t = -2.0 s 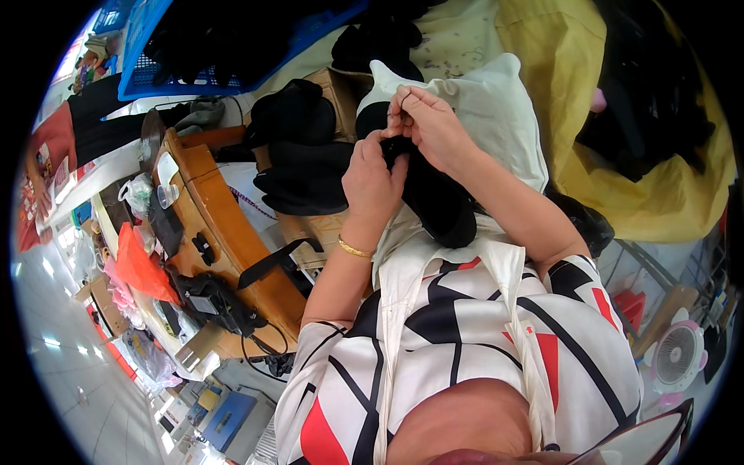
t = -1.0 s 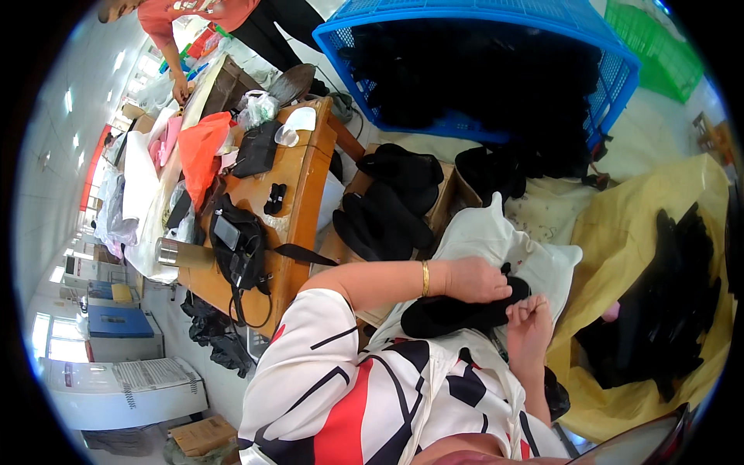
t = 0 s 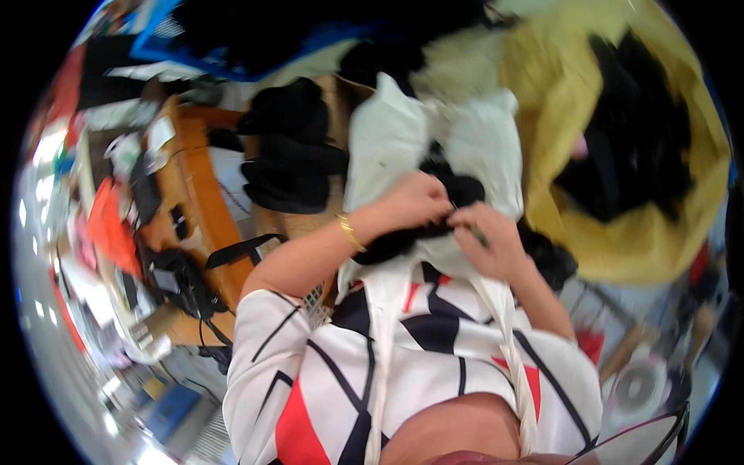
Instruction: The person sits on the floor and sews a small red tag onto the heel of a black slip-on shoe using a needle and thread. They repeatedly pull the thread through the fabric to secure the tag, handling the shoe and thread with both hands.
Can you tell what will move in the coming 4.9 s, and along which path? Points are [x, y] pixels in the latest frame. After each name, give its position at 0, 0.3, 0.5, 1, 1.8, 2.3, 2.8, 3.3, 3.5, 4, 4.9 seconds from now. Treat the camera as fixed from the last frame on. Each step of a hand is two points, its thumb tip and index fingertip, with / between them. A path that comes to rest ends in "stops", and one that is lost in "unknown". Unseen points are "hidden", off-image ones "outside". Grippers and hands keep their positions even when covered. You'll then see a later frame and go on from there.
black slip-on shoe: [418, 227] [423, 222] [423, 218] [410, 220] [420, 219] [428, 213] [429, 217] [424, 223] [432, 220] stops
needle with black thread: hidden [454, 212] hidden hidden hidden hidden [479, 250] [443, 206] [439, 203] hidden hidden
left hand: [450, 210]/[441, 213] [429, 208]/[423, 210] [432, 209]/[426, 210] [429, 203]/[426, 207] [445, 203]/[424, 198] [442, 192]/[435, 169] [460, 212]/[435, 215] [430, 209]/[424, 212] [433, 204]/[428, 208] [431, 210]/[428, 214] [446, 199]/[444, 196]
right hand: [463, 227]/[459, 218] [466, 220]/[463, 215] [456, 214]/[456, 213] [439, 207]/[440, 203] [497, 190]/[496, 196] [529, 188]/[527, 191] [498, 276]/[494, 268] [455, 216]/[455, 212] [449, 208]/[450, 204] [470, 194]/[466, 197] [480, 179]/[478, 180]

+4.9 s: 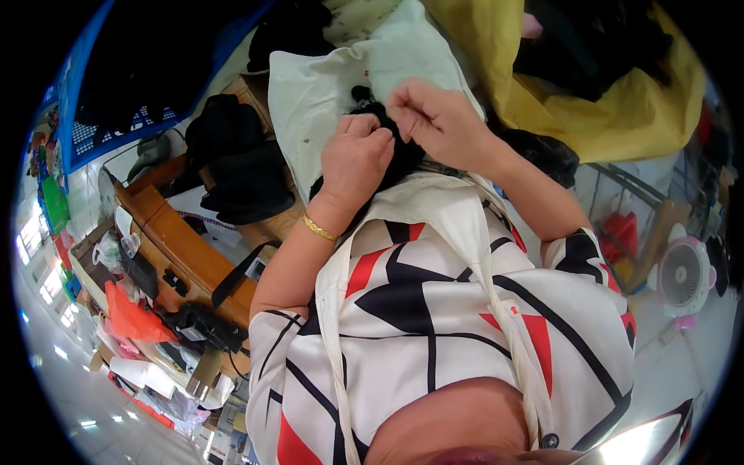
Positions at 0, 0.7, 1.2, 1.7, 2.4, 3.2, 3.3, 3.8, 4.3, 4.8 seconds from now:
black slip-on shoe: [389, 165] [378, 165] [375, 169] [374, 172] [385, 170] [378, 153] [374, 153] [357, 183] [402, 91] hidden
green-handled scissors: [448, 171] [431, 159] [419, 151] [405, 145] hidden hidden hidden hidden [431, 162] [431, 162]
left hand: [389, 140]/[386, 139] [377, 131]/[373, 133] [380, 133]/[379, 132] [381, 135]/[380, 134] [379, 156]/[377, 154] [389, 177]/[386, 165] [378, 186]/[377, 173] [354, 190]/[347, 198] [331, 178]/[337, 166] [356, 113]/[354, 106]
right hand: [402, 105]/[401, 108] [438, 167]/[438, 157] [416, 165]/[431, 151] [405, 156]/[421, 150] [407, 166]/[415, 165] [407, 139]/[420, 99] [398, 159]/[408, 100] [385, 172]/[391, 143] [497, 71]/[487, 78] [509, 70]/[495, 68]

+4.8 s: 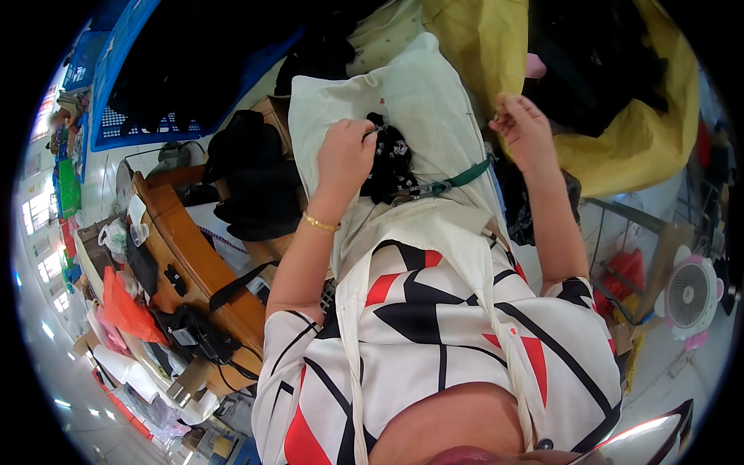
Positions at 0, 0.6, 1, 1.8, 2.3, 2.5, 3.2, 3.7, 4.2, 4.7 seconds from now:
small black fabric bow: hidden [371, 130] [350, 146] [351, 139] [352, 153] [353, 166] [349, 183] [353, 178] [364, 187] [366, 191]
needle with black thread: hidden hidden hidden hidden hidden [380, 120] [340, 139] [341, 138] [355, 169] [357, 175]
left hand: [371, 136]/[370, 130] [373, 132]/[364, 131] [343, 139]/[343, 146] [345, 150]/[335, 141] [352, 164]/[351, 153] [353, 174]/[352, 161] [345, 169]/[359, 171] [355, 182]/[359, 173] [359, 195]/[356, 175] [361, 200]/[359, 180]
right hand: [510, 98]/[498, 98] [424, 128]/[418, 136] [409, 139]/[408, 142] [366, 119]/[367, 139] [371, 146]/[370, 142] [390, 129]/[381, 122] [369, 185]/[361, 168] [367, 174]/[358, 161] [390, 173]/[379, 169] [393, 178]/[380, 177]

